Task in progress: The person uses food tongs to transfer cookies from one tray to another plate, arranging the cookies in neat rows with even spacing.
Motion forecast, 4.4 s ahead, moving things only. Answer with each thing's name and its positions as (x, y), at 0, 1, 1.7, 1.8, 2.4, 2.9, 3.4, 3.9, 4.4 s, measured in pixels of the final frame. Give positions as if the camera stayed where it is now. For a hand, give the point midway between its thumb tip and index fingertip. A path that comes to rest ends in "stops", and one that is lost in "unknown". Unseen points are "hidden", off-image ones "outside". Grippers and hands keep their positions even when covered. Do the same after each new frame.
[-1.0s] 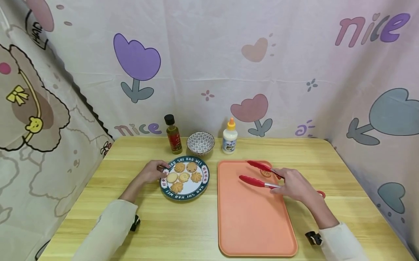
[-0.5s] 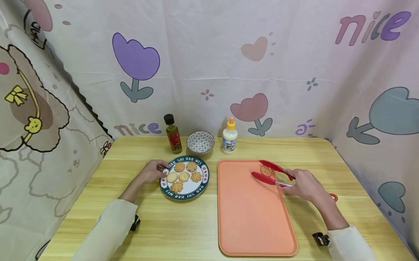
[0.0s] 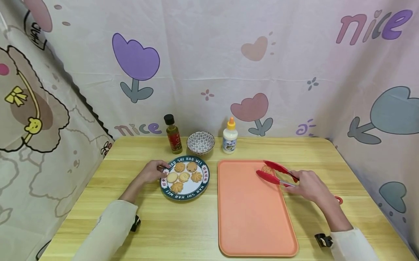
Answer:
red food tongs: (292, 181) (292, 184) (275, 178) (269, 178) (237, 179) (220, 184) (215, 186) (229, 186) (265, 179)
pretzel-shaped cookie: (267, 171) (267, 174) (248, 169) (243, 170) (209, 173) (195, 182) (190, 186) stops
right hand: (285, 182) (283, 188) (267, 180) (263, 180) (229, 182) (212, 188) (208, 190) (221, 190) (256, 185)

